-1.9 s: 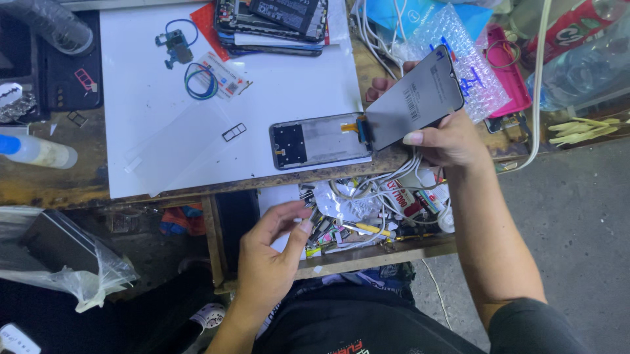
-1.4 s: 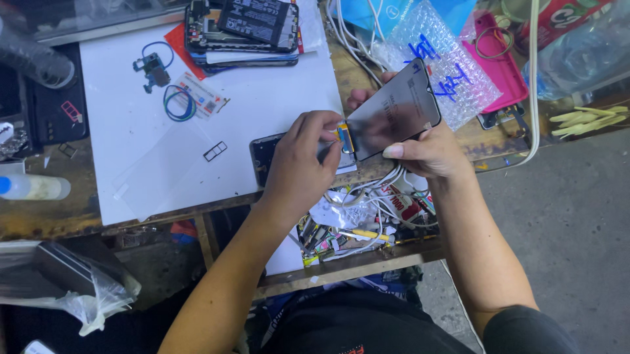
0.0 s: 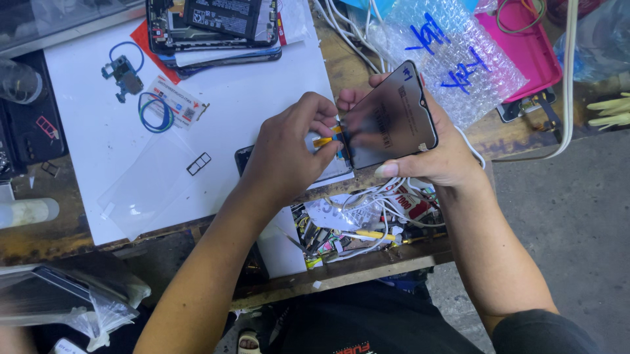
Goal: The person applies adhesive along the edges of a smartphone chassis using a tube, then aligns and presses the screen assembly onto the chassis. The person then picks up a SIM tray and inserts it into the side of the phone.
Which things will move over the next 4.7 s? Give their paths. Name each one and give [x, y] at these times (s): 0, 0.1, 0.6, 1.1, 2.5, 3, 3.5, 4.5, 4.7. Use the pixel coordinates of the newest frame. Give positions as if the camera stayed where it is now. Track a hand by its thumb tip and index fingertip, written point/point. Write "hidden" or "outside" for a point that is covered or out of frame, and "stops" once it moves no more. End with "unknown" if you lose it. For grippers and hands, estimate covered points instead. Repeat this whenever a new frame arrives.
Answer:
left hand: [339, 146]/[328, 115] [337, 144]/[329, 114] [339, 145]/[331, 116] [330, 165]/[317, 143] [295, 95]/[296, 89] [298, 88]/[293, 82] [306, 91]/[302, 82] stops

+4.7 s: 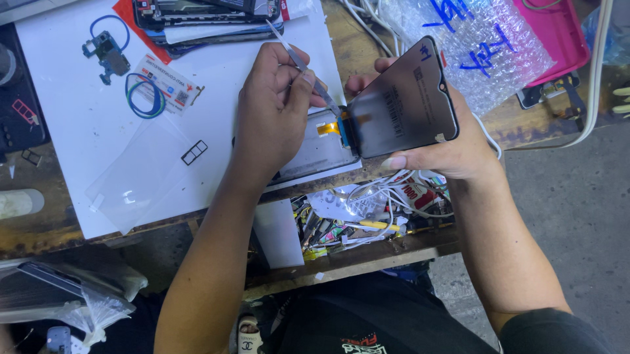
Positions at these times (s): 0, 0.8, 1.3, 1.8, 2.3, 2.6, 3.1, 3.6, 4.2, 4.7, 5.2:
thin metal pry tool: [303, 69] [293, 76] [294, 77] [293, 77] [295, 78] [298, 79] [301, 80] [304, 84] [315, 97] [313, 106] hidden
left hand: [308, 72]/[305, 63] [309, 81]/[290, 65] [309, 82]/[289, 65] [310, 82]/[290, 66] [313, 84]/[295, 66] [316, 86]/[299, 67] [318, 92]/[305, 69] [319, 96]/[306, 76] [328, 108]/[314, 90] [331, 127]/[319, 106] [335, 252]/[326, 220]

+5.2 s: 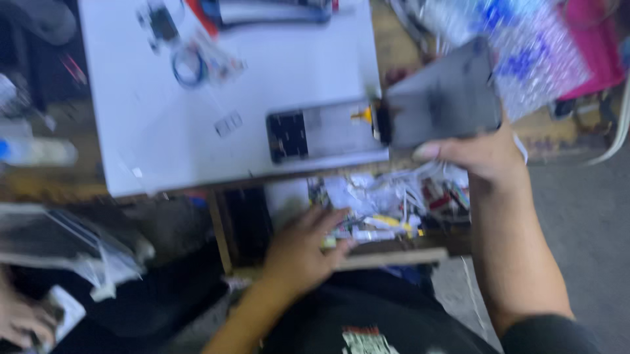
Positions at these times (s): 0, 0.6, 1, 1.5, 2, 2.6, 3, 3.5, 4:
phone screen assembly: [443, 96] [445, 106] [452, 104] [450, 92] [453, 89] [451, 87] [452, 92] [454, 81] [456, 93]
white rectangular sheet: [288, 202] [285, 223] [304, 225] [293, 240] stops
bundle of white cables: [408, 187] [408, 187] [408, 187] [408, 177] [418, 182] [404, 190] [394, 201] stops
left hand: [352, 241]/[348, 208] [296, 232]/[279, 217] [337, 250]/[327, 233] [434, 213]/[436, 202] [436, 237]/[443, 226] [407, 236]/[415, 218] [357, 240]/[342, 220] [263, 191]/[239, 157] [219, 124]/[211, 127]
right hand: [420, 156]/[428, 62] [424, 151]/[416, 87] [424, 147]/[420, 82] [422, 157]/[440, 47] [426, 156]/[440, 45] [427, 150]/[441, 47] [424, 152]/[443, 42] [429, 147]/[444, 51] [428, 154]/[441, 53]

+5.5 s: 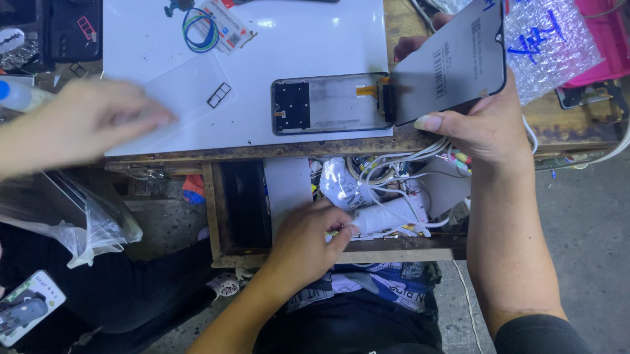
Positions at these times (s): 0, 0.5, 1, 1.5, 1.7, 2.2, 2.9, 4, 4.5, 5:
white and red adhesive tube: [389, 215] [318, 207] [317, 202] [335, 199] [350, 199] [361, 200] [365, 209] [327, 201] [253, 141] outside
left hand: [355, 231]/[349, 224] [326, 215]/[330, 202] [322, 214]/[319, 186] [343, 212]/[343, 197] [366, 208]/[357, 197] [369, 212]/[360, 204] [376, 223]/[368, 214] [335, 226]/[312, 196] [210, 219]/[232, 177] [298, 106]/[278, 76]
right hand: [420, 124]/[439, 20] [417, 126]/[437, 20] [419, 124]/[441, 20] [419, 124]/[440, 22] [418, 126]/[438, 20] [416, 127]/[433, 22] [416, 125]/[431, 34] [418, 126]/[438, 24] [417, 128]/[436, 23] [423, 130]/[433, 35]

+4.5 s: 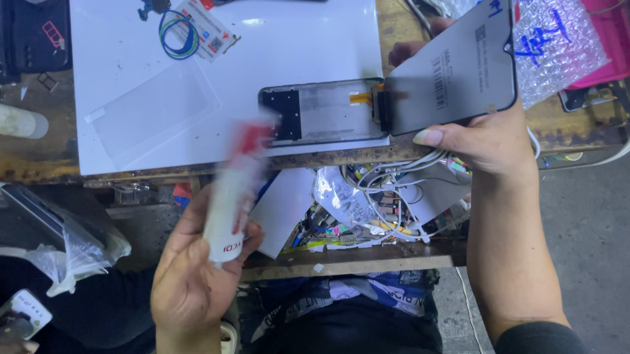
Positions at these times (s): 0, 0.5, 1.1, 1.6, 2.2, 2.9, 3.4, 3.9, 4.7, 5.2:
phone screen assembly: [455, 71] [462, 73] [478, 75] [474, 79] [474, 80] [473, 76] [474, 79] [474, 77] [472, 73] [465, 70]
white and red adhesive tube: [239, 189] [206, 117] [295, 100] [294, 98] [295, 96] [285, 101] [282, 101] [273, 103] [250, 108] [237, 109]
left hand: [201, 243]/[224, 194] [291, 122]/[267, 87] [351, 98]/[331, 68] [349, 96]/[329, 69] [345, 95]/[328, 68] [338, 96]/[319, 69] [335, 95]/[316, 70] [324, 97]/[308, 72] [299, 102]/[284, 78] [284, 100]/[270, 80]
right hand: [420, 140]/[440, 24] [427, 143]/[437, 37] [426, 142]/[434, 43] [429, 142]/[431, 44] [429, 144]/[435, 45] [425, 143]/[434, 45] [424, 142]/[433, 45] [424, 142]/[433, 46] [429, 144]/[429, 43] [419, 143]/[420, 44]

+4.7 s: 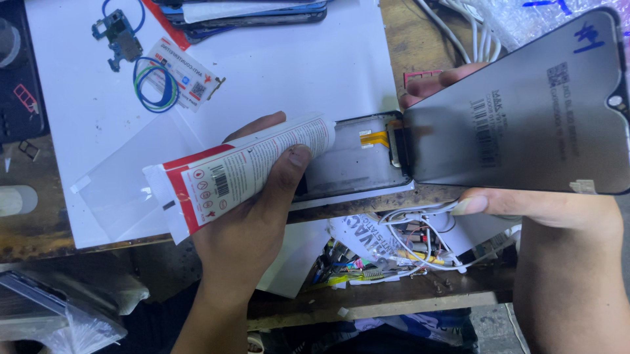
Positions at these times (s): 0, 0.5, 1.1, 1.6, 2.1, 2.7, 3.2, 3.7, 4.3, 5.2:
phone screen assembly: [522, 116] [513, 117] [506, 114] [494, 115] [495, 115] [489, 116] [488, 114] [488, 111] [488, 110] [482, 111]
white and red adhesive tube: [241, 172] [226, 177] [203, 179] [204, 182] [204, 180] [202, 179] [200, 179] [199, 177] [196, 178] [183, 180]
left hand: [298, 157]/[277, 127] [279, 159]/[261, 132] [254, 161]/[234, 137] [253, 161]/[235, 137] [254, 159]/[236, 136] [251, 158]/[231, 135] [250, 158]/[231, 137] [246, 158]/[228, 137] [242, 160]/[226, 139] [230, 158]/[215, 142]
right hand: [463, 200]/[459, 76] [451, 203]/[448, 80] [453, 195]/[454, 66] [451, 189]/[454, 67] [459, 189]/[457, 67] [455, 189]/[449, 67] [454, 187]/[449, 65] [458, 181]/[449, 64] [461, 179]/[454, 64] [459, 179]/[449, 62]

